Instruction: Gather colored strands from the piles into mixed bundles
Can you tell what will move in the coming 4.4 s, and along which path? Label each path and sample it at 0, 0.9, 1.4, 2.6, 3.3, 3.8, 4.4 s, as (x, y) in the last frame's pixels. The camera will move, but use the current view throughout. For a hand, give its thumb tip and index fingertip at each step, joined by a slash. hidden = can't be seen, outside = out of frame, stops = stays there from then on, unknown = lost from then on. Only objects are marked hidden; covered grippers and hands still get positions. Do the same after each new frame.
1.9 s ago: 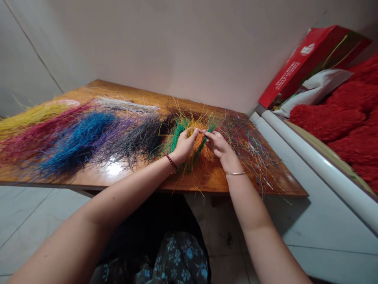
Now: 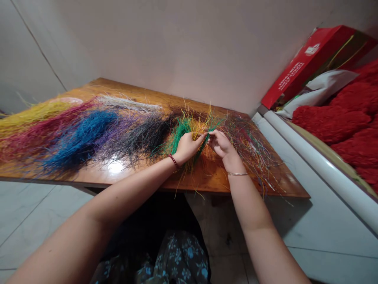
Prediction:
bunch of yellow strands: (195, 133) (194, 132) (195, 131) (195, 132) (192, 131) (188, 131) (187, 130)
left hand: (207, 135)/(206, 139) (205, 135)/(203, 140) (204, 133)/(203, 138) (204, 133)/(205, 139) (204, 129)/(200, 138) (199, 128)/(193, 137) (197, 122)/(191, 137)

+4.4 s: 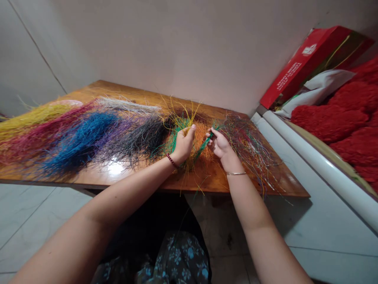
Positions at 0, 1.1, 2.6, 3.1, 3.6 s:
bunch of yellow strands: (187, 130) (186, 129) (180, 125) (165, 116) (149, 113)
left hand: (196, 123)/(190, 137) (195, 124)/(189, 138) (187, 114)/(182, 132) (169, 102)/(170, 124) (148, 96)/(153, 120)
right hand: (210, 128)/(210, 132) (203, 135)/(204, 130) (204, 129)/(203, 135) stops

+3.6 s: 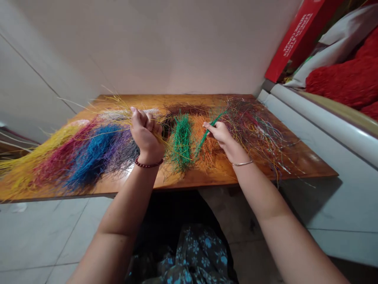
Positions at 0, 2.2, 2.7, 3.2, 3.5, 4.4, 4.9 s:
bunch of green strands: (210, 129) (217, 123) (219, 121) (225, 120) (220, 125) (208, 130) (200, 135)
right hand: (201, 123)/(206, 129) (212, 115)/(213, 119) (214, 113)/(215, 117) (223, 107)/(220, 112) (218, 114)/(215, 119) (204, 125)/(203, 127) (201, 128)/(194, 130)

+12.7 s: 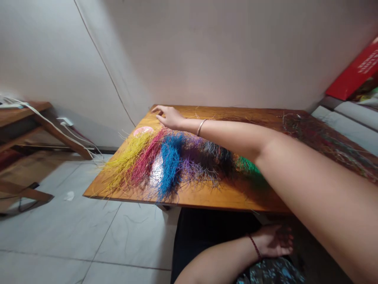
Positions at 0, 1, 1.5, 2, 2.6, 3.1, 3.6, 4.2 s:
few long yellow strands: (305, 163) (305, 163) (305, 163) (302, 158) (312, 161) (333, 162) (349, 156) (371, 149)
right hand: (159, 119)/(154, 114) (337, 152)/(335, 155) (318, 162)/(326, 165) (315, 158)/(319, 163) (320, 160)/(324, 165) (345, 159)/(345, 165) (367, 154)/(360, 157) outside

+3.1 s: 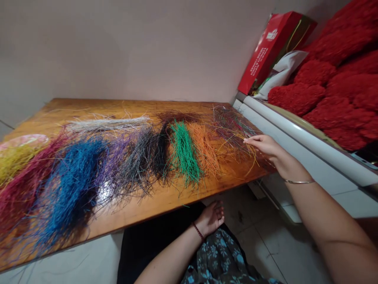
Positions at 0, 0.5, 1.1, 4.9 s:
few long yellow strands: (244, 141) (251, 135) (259, 129) hidden
right hand: (243, 140)/(245, 143) (252, 134)/(250, 136) (258, 120)/(257, 122) unknown

